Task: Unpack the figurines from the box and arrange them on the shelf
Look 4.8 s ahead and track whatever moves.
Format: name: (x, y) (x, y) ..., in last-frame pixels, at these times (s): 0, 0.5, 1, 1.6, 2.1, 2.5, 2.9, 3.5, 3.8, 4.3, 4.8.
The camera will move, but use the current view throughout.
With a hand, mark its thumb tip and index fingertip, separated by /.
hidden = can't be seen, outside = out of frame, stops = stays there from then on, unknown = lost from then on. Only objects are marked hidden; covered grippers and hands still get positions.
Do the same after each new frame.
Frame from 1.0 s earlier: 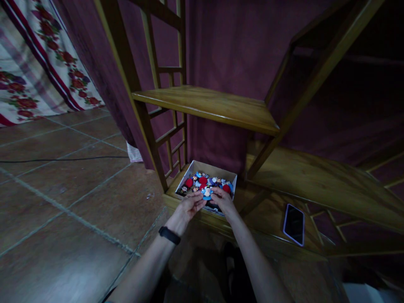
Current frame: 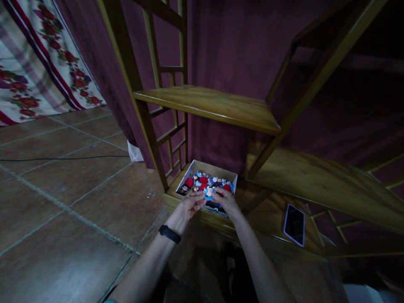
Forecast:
small cartoon figurine on blue base: (210, 194) (207, 191) (208, 192) (212, 207) (234, 225) (248, 232) (298, 234) (295, 217) (292, 209) (298, 180) (284, 175)
left hand: (204, 195)/(203, 192) (203, 193)/(202, 191) (210, 200)/(207, 193) (216, 225)/(211, 212) (250, 259)/(234, 232) (268, 273)/(251, 237) (326, 278)/(299, 226) (308, 246)/(290, 206) (306, 234)/(285, 201) (307, 195)/(297, 174) (286, 196)/(293, 173)
right hand: (212, 193)/(211, 190) (212, 192)/(211, 187) (213, 195)/(213, 190) (225, 219)/(222, 209) (256, 255)/(246, 229) (274, 270)/(260, 233) (341, 280)/(311, 234) (330, 250)/(307, 217) (322, 234)/(302, 208) (314, 189)/(305, 178) unknown

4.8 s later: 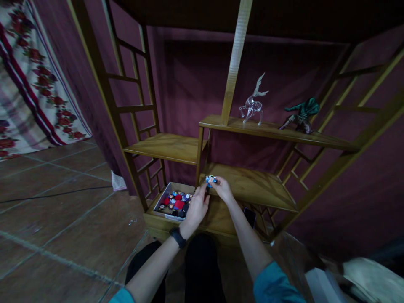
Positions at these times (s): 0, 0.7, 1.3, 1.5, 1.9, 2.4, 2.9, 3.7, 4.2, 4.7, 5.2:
left hand: (207, 197)/(210, 184) (203, 208)/(213, 194) (203, 208)/(213, 195) (203, 209)/(213, 195) (199, 214)/(210, 201) (190, 223)/(199, 214) (176, 218)/(180, 212) (163, 217)/(163, 215) (169, 210)/(169, 209) unknown

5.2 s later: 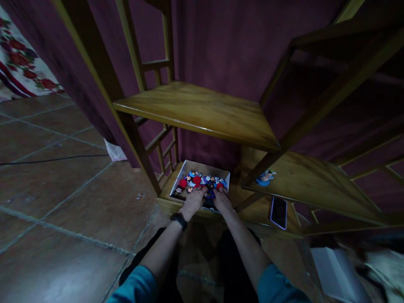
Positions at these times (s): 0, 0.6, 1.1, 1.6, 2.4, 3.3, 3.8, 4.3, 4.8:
small blue and white cartoon figurine: hidden hidden hidden hidden hidden hidden hidden (192, 179) (206, 186)
round blue figurine base: hidden hidden hidden hidden hidden (200, 185) (176, 176) (178, 175) (191, 179)
left hand: (203, 200)/(208, 192) (197, 191)/(200, 183) (194, 192)/(196, 190) (186, 186)/(189, 182) unknown
right hand: (216, 198)/(212, 192) (217, 194)/(214, 191) (214, 194)/(212, 192) (210, 193)/(211, 191) (209, 196)/(208, 187) (204, 188)/(204, 186) (204, 181)/(200, 179) (191, 179)/(189, 177) (208, 182)/(207, 181)

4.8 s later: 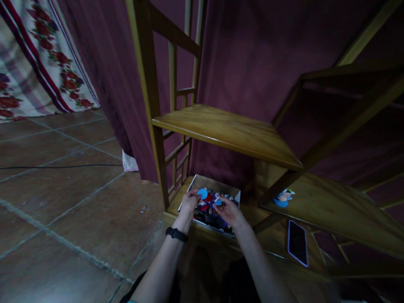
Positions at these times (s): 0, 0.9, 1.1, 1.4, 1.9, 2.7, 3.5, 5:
small blue and white cartoon figurine: (218, 202) (216, 194) (216, 193) (216, 193) (216, 193) (214, 196) (215, 200) (212, 193)
round blue figurine base: (203, 194) (210, 192) (210, 192) (210, 193) (210, 193) (210, 196) (213, 204) (212, 199)
left hand: (202, 195)/(201, 191) (214, 194)/(212, 192) (213, 194)/(212, 193) (216, 197)/(215, 193) (214, 198)/(213, 196) (212, 198)/(210, 197) (212, 200)/(209, 198) (212, 195)/(209, 194)

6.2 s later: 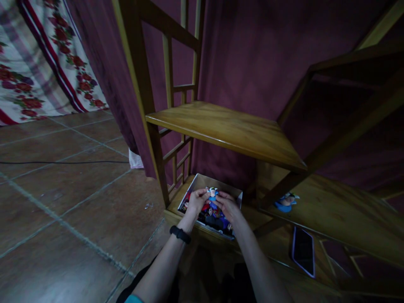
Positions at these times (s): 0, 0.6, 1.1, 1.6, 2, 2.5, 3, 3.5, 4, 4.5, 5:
small blue and white cartoon figurine: (213, 193) (214, 191) (213, 192) (213, 194) (214, 193) (212, 191) (212, 195) (221, 223) (234, 245) (246, 248) (229, 228)
round blue figurine base: (212, 199) (211, 194) (210, 194) (209, 195) (210, 196) (212, 196) (212, 200) (217, 227) (221, 230) (224, 234) (228, 237)
left hand: (214, 194)/(212, 192) (219, 199)/(217, 194) (217, 199)/(215, 193) (213, 200)/(214, 194) (213, 200)/(213, 192) (212, 196)/(210, 192) (211, 197)/(210, 197) (218, 233)/(217, 225) (225, 262)/(232, 249) (240, 264)/(244, 256) (226, 231)/(223, 231)

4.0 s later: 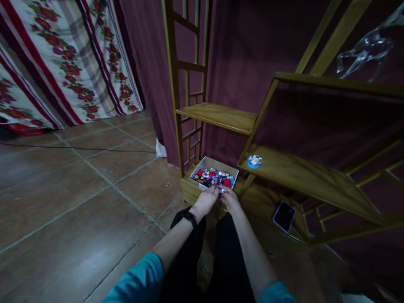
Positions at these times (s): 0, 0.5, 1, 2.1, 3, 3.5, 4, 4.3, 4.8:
small blue and white cartoon figurine: (222, 190) (228, 190) (219, 181) (220, 178) (220, 181) stops
left hand: (215, 197)/(220, 192) (222, 197)/(226, 194) (217, 183)/(216, 183) (217, 182)/(217, 180) (217, 181)/(216, 180) (217, 181)/(217, 180) stops
right hand: (221, 194)/(221, 188) (226, 194)/(226, 187) (221, 185)/(221, 183) (224, 180)/(223, 180) (224, 180)/(223, 181) (222, 183)/(222, 181) stops

